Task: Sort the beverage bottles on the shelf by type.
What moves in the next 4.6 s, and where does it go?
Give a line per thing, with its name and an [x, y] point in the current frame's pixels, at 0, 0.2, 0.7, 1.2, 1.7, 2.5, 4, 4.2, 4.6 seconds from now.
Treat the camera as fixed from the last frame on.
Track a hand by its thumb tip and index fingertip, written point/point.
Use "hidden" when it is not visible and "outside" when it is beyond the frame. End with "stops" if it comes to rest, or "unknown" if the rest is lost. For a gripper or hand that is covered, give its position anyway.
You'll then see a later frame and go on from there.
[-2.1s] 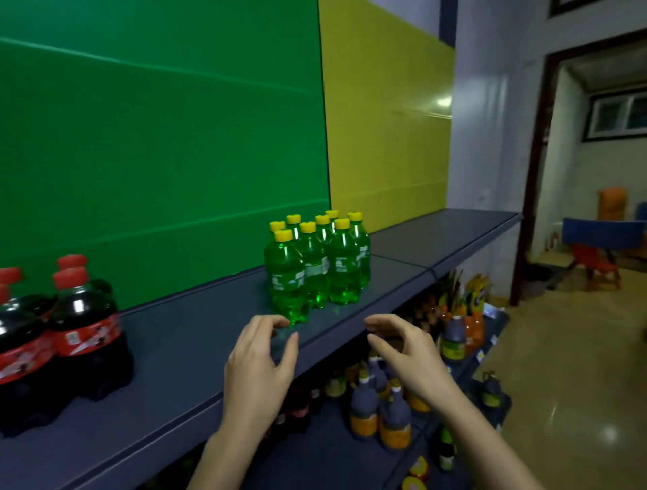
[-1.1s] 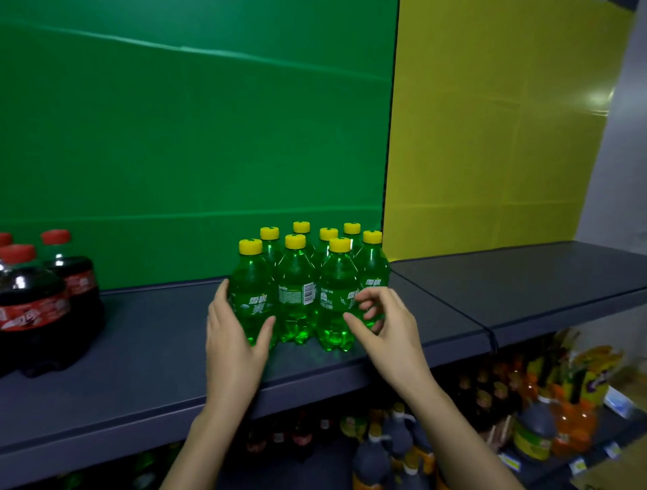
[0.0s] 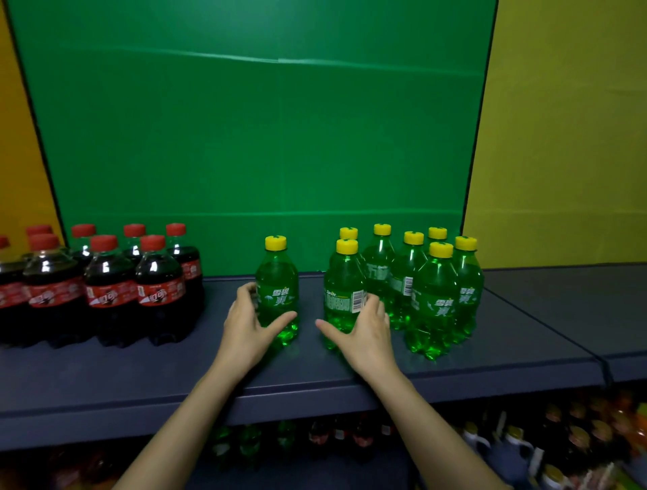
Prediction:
green Sprite bottle with yellow cap: [277, 291] [266, 288] [258, 274] [261, 265] [262, 266] [266, 255] stops
green Sprite bottle with yellow cap: [346, 295] [322, 293] [296, 276] [295, 267] [297, 265] [295, 256] stops
green Sprite bottle with yellow cap: [351, 266] [351, 266] [351, 266] [351, 266] [351, 266] [351, 266] [298, 288] [283, 289] [259, 288]
green Sprite bottle with yellow cap: [435, 301] [435, 301] [435, 301] [435, 301] [435, 301] [435, 301] [370, 290] [348, 278] [315, 279]
left hand: [293, 313]/[261, 283] [281, 310]/[256, 280] [271, 295]/[248, 272] [274, 285]/[254, 266] [274, 286]/[252, 267] [272, 282]/[245, 258] [319, 311]/[287, 272] [295, 314]/[275, 276] [269, 313]/[249, 281]
right hand: [318, 317]/[361, 291] [308, 324]/[328, 297] [280, 302]/[307, 280] [278, 292]/[314, 270] [289, 286]/[311, 266] [293, 288]/[319, 262] [347, 316]/[384, 284] [328, 301]/[366, 269] [296, 304]/[326, 275]

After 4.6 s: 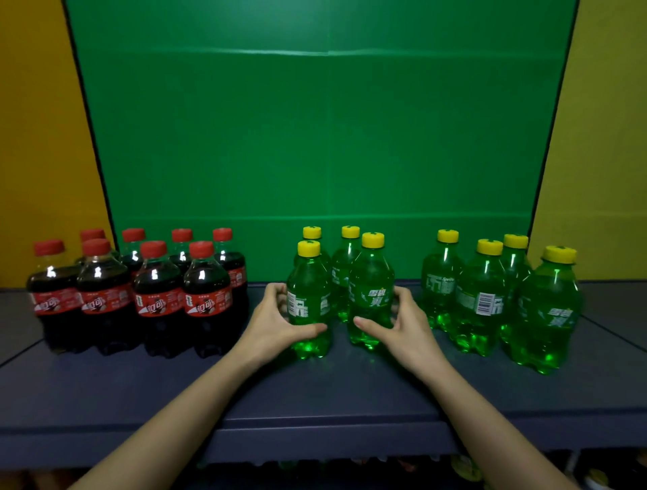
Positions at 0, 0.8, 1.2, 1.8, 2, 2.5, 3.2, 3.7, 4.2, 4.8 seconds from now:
green Sprite bottle with yellow cap: [371, 292] [362, 295] [354, 292] [353, 285] stops
green Sprite bottle with yellow cap: [481, 298] [481, 298] [481, 298] [481, 298] [481, 298] [479, 298] [438, 310] [396, 318] [314, 318] [315, 316]
green Sprite bottle with yellow cap: [547, 310] [547, 310] [547, 310] [547, 310] [547, 310] [550, 309] [542, 314] [466, 312] [387, 317] [367, 314]
left hand: [321, 328]/[299, 291] [317, 326]/[290, 299] [316, 324]/[305, 295] [374, 320]/[367, 310] [472, 333]/[450, 295] [506, 317]/[455, 276] [460, 344]/[427, 296] [428, 354]/[382, 299] [327, 367]/[307, 316] [318, 359]/[310, 313]
right hand: [351, 320]/[382, 287] [345, 323]/[370, 288] [340, 320]/[370, 283] [444, 314]/[448, 295] [544, 321]/[563, 299] [507, 331]/[561, 307] [504, 337]/[544, 313] [435, 340]/[479, 302] [357, 347]/[399, 307] [344, 347]/[375, 310]

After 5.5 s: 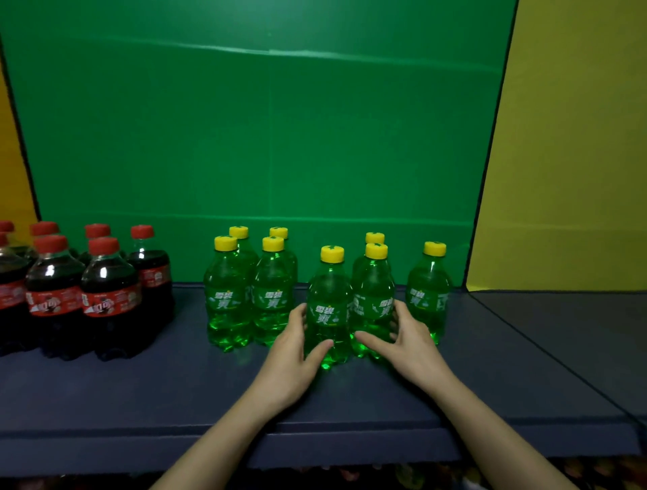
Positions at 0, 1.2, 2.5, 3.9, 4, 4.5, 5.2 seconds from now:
green Sprite bottle with yellow cap: [331, 307] [358, 273] stops
green Sprite bottle with yellow cap: [373, 301] [368, 274] stops
green Sprite bottle with yellow cap: [366, 270] [366, 270] [426, 227] [335, 307] [334, 307] [334, 303] [337, 300]
green Sprite bottle with yellow cap: [429, 292] [429, 292] [468, 288] [393, 302] [392, 302] [384, 301] [379, 300]
left hand: [332, 336]/[306, 295] [350, 307]/[332, 270] [441, 192]/[413, 194] [366, 342]/[318, 296] [356, 343]/[319, 300] [359, 340]/[325, 307] [352, 333]/[319, 295]
right hand: [353, 331]/[384, 297] [395, 316]/[401, 291] [445, 294]/[477, 279] [381, 334]/[398, 292] [381, 336]/[401, 292] [376, 333]/[393, 296] [374, 333]/[393, 294]

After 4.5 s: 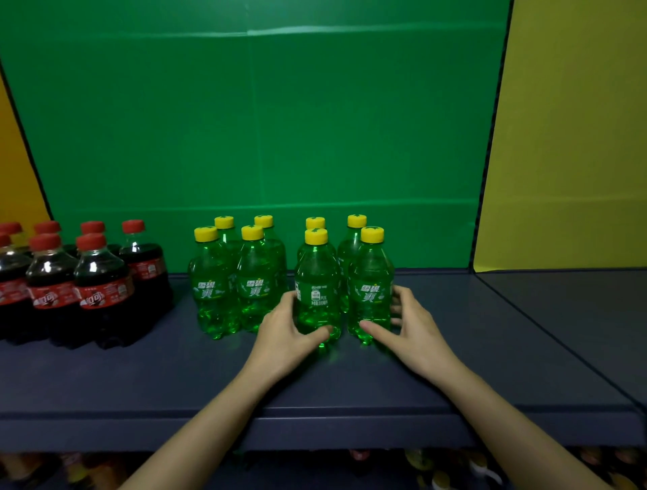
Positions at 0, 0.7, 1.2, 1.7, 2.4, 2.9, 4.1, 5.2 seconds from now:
green Sprite bottle with yellow cap: [317, 289] [319, 287] [317, 282] [316, 281] [308, 283] [304, 281] [304, 281] hidden
green Sprite bottle with yellow cap: [370, 286] [366, 285] [363, 281] [362, 282] [353, 282] [353, 278] [353, 278] hidden
bunch of red-capped cola bottles: [68, 285] [68, 285] [68, 285] [68, 285] [68, 285] [68, 285] [115, 285] [107, 284]
left hand: [341, 326]/[310, 294] [335, 320]/[303, 282] [328, 312]/[294, 273] [165, 233]/[192, 243] [191, 239]/[229, 247] [95, 296]/[95, 307] outside outside
right hand: [359, 319]/[380, 281] [357, 319]/[379, 278] [354, 316]/[371, 278] [371, 241]/[371, 237] [352, 239]/[361, 239] [266, 304]/[262, 304] [63, 309]/[116, 270] [52, 352]/[49, 350]

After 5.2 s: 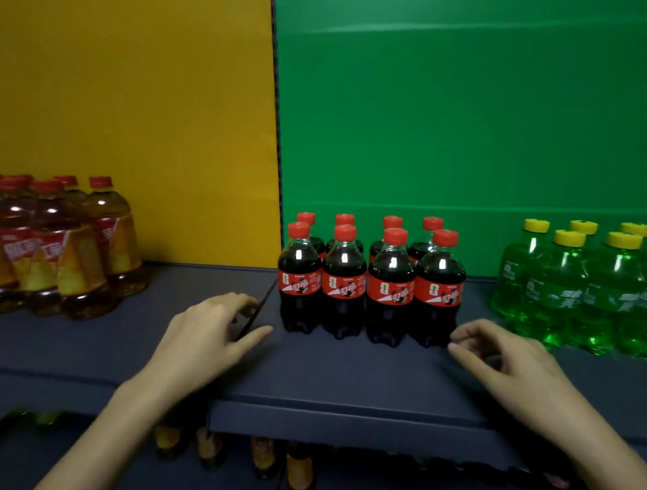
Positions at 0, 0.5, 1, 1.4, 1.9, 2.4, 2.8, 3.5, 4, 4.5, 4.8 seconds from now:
bunch of red-labelled iced tea bottles: [59, 248] [59, 248] [59, 248] [59, 248] [59, 248] [76, 251] [67, 249] [60, 249] stops
left hand: [279, 329]/[264, 303] outside outside outside outside outside outside outside outside outside outside
right hand: [448, 353]/[452, 351] [170, 422]/[168, 403] outside outside [8, 289]/[83, 246] [20, 278]/[89, 244] outside/[86, 236] outside/[88, 233] outside/[15, 295] outside outside

